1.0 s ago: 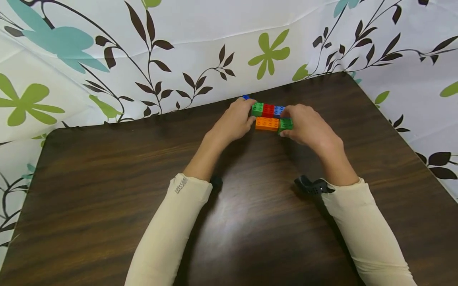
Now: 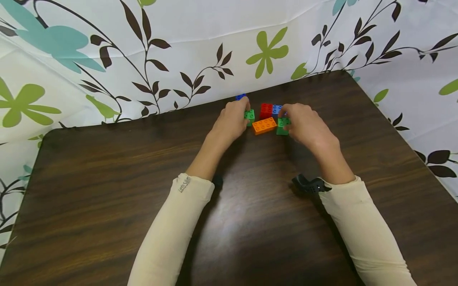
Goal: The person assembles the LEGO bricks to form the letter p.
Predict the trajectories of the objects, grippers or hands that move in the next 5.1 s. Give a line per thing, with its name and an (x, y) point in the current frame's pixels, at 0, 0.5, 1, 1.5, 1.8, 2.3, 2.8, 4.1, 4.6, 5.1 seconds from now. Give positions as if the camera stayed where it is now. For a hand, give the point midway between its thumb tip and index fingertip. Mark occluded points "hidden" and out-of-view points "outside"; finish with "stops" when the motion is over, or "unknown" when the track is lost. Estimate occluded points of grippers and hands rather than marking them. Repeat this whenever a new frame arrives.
green square brick: (249, 117) (243, 121) (235, 126) (230, 134) (226, 138) (221, 144) (220, 145) (219, 147) (219, 149) (220, 151)
green square brick: (283, 126) (283, 124) (282, 121) (279, 119) (275, 119) (263, 120) (247, 125) (224, 136) (221, 138) (220, 138)
left hand: (248, 115) (242, 118) (235, 125) (229, 132) (226, 136) (220, 145) stops
right hand: (281, 123) (281, 120) (283, 116) (280, 113) (277, 113) (266, 114) (249, 121) (226, 135) (222, 137) (221, 135)

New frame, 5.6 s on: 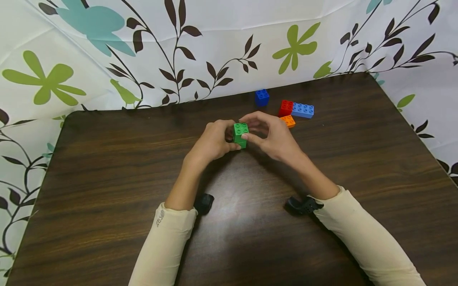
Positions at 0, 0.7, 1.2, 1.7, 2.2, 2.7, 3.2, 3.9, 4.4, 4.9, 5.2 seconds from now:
long orange brick: (288, 122) (288, 122) (288, 122) (288, 122) (288, 122) (282, 123) (282, 123) (282, 124) (281, 120) (277, 118) (273, 118)
right hand: (241, 130) (241, 131) (239, 133) (240, 133) (255, 128) (279, 122) (281, 123) (280, 123) (278, 119) (272, 117) (268, 116)

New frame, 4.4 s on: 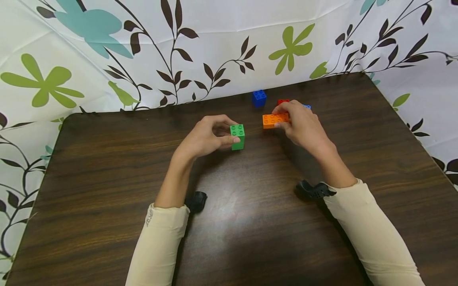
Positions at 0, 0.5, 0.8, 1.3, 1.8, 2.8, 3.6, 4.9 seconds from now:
long orange brick: (276, 120) (271, 118) (266, 117) (256, 121) (249, 124) (246, 126) (248, 125) (250, 124)
red square brick: (283, 102) (283, 102) (283, 102) (283, 102) (283, 102) (283, 102) (283, 102) (281, 117)
right hand: (274, 119) (269, 117) (265, 116) (254, 121) (247, 123) (241, 128) (264, 121) (280, 113)

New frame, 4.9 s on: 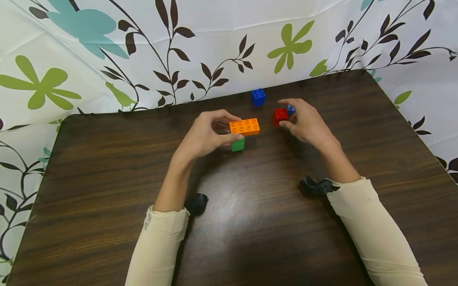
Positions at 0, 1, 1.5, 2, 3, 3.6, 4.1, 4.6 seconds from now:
red square brick: (281, 117) (279, 113) (275, 108) (268, 107) (252, 111) (242, 118) (238, 121) (238, 122)
right hand: (280, 112) (283, 109) (279, 104) (273, 103) (255, 107) (244, 114) (241, 116) (238, 117)

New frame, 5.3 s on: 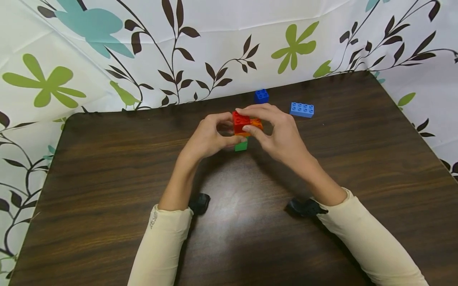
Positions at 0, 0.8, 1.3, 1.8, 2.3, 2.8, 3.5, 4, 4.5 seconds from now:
left hand: (242, 133) (242, 133) (242, 132) (243, 132) (243, 133) (244, 133) (246, 133) (247, 130) (248, 123)
right hand: (239, 119) (266, 108) (266, 109) (265, 99) (264, 97) (260, 94) (257, 94) (258, 90) (262, 91)

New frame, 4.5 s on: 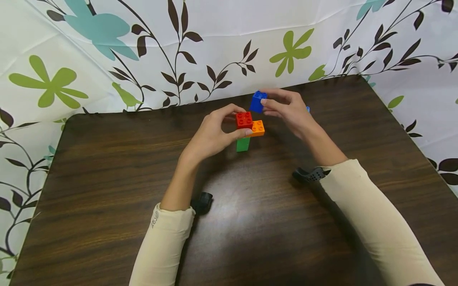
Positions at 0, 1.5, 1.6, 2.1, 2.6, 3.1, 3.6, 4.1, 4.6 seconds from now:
dark blue square brick: (258, 102) (266, 111) (266, 112) (264, 119) stops
right hand: (260, 93) (270, 102) (270, 104) (266, 114) (268, 116) (268, 118) (271, 115) (281, 115) (295, 111)

